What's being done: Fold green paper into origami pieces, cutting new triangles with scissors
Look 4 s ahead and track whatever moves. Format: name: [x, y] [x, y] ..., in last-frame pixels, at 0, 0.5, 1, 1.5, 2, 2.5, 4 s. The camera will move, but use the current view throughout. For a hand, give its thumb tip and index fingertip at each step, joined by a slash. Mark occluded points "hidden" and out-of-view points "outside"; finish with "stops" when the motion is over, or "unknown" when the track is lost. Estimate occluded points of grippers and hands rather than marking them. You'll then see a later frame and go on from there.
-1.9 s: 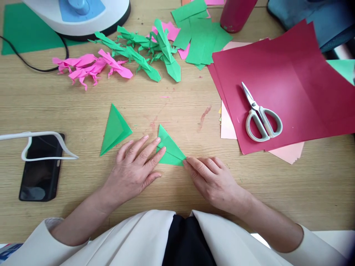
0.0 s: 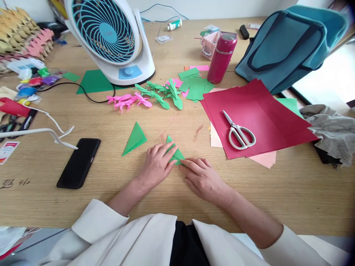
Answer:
folded green paper triangle: [175, 151] [180, 141] [185, 135] [181, 128] [180, 127] [184, 124] [188, 126]
green paper triangle: [135, 138] [138, 136] [142, 137] [135, 140] [135, 140] [127, 147] [169, 155]
left hand: [175, 160]/[177, 147] [140, 139]/[141, 127] [146, 139]/[145, 128] [176, 143]/[179, 136] [174, 143]/[178, 139] [152, 135]/[148, 118] [166, 160]/[172, 160]
right hand: [187, 177]/[179, 167] [188, 169]/[187, 152] [188, 167]/[187, 150] [184, 142]/[183, 131] [182, 132]/[182, 123] [188, 126]/[188, 116] [180, 162]/[176, 160]

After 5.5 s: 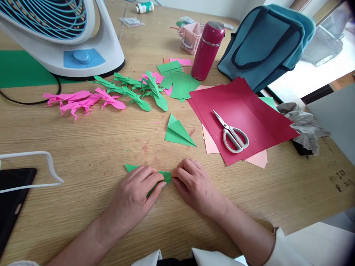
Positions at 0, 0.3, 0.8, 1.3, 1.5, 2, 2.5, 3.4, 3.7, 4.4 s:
green paper triangle: [155, 177] [156, 177] [160, 176] [162, 178] [162, 177] [162, 179] [162, 178] [161, 185] stops
left hand: [161, 181]/[164, 183] [162, 184]/[158, 188] [160, 182]/[160, 185] [160, 182]/[159, 186] [160, 184]/[159, 188] [164, 187]/[168, 181] [165, 185]/[171, 181] [158, 175]/[156, 179] stops
right hand: [173, 178]/[173, 181] [173, 178]/[174, 181] [178, 178]/[178, 180] [184, 175]/[183, 178] [183, 177]/[182, 180] [180, 177]/[180, 179] [179, 178]/[178, 180] [178, 175]/[182, 179] [180, 187]/[176, 183] [183, 192]/[176, 177]

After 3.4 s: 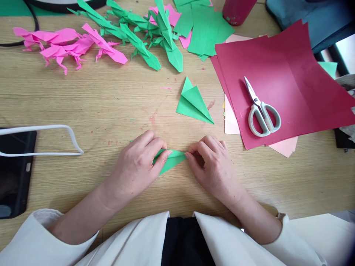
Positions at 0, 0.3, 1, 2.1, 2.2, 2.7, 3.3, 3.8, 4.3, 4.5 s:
green paper triangle: [168, 160] [170, 159] [170, 159] [170, 159] [170, 160] [170, 159] [170, 160] [167, 160] [161, 160] [161, 160]
left hand: [166, 150]/[164, 155] [165, 150]/[164, 154] [166, 150]/[163, 155] [165, 150]/[164, 155] [165, 150]/[164, 155] [166, 150]/[163, 155] [166, 149]/[163, 154] [164, 149]/[161, 155] [154, 149]/[149, 154] [155, 149]/[148, 155]
right hand: [188, 153]/[192, 157] [190, 166]/[185, 161] [191, 171]/[186, 155] [194, 167]/[190, 156] [195, 167]/[190, 156] [194, 168]/[186, 155] [196, 170]/[183, 157] [194, 170]/[182, 156] stops

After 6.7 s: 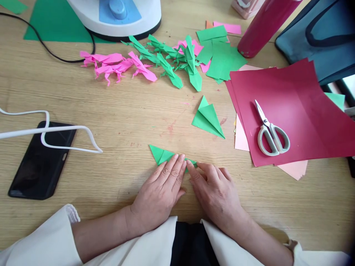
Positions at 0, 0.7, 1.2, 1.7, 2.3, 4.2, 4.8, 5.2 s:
green paper triangle: [165, 157] [165, 157] [165, 156] [165, 156] [171, 160] [171, 162] [176, 164] [171, 165]
left hand: [184, 186]/[186, 164] [185, 185]/[191, 164] [191, 185]/[190, 162] [193, 192]/[189, 161] [184, 185]/[178, 158] [182, 187]/[181, 161] [176, 186]/[177, 160] [167, 161]/[168, 147]
right hand: [198, 178]/[188, 163] [197, 180]/[196, 164] [197, 179]/[192, 163] [193, 180]/[191, 162] [189, 181]/[192, 161] unknown

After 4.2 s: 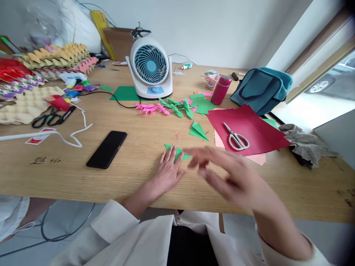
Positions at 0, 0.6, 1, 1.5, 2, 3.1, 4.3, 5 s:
green paper triangle: [177, 153] [180, 155] [177, 156] [185, 144] [191, 141] [190, 145] [189, 136] [189, 143]
left hand: [185, 170]/[183, 153] [181, 168]/[181, 153] [175, 153]/[176, 146] [182, 147]/[176, 147] [188, 146]/[182, 149] [187, 150]/[181, 151] [181, 136]/[181, 144] [185, 143]/[181, 146]
right hand: [198, 168]/[191, 155] [188, 156]/[190, 153] [188, 156]/[187, 154] [191, 135]/[194, 136] [185, 142]/[187, 144] [193, 133]/[191, 136] [192, 139]/[190, 139] [189, 139]/[190, 142]

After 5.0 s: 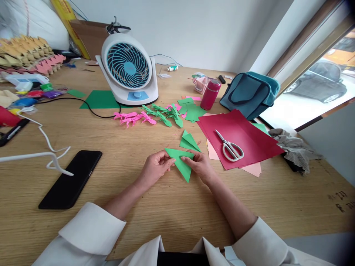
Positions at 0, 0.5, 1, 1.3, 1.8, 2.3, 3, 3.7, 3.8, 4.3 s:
right hand: [181, 157]/[182, 159] [180, 157]/[182, 161] [177, 161]/[183, 165] [176, 161]/[183, 165] [181, 156]/[185, 164] [177, 161]/[182, 166] [174, 169]/[176, 170] [177, 164]/[180, 167] [178, 162]/[180, 166] [186, 152]/[189, 160]

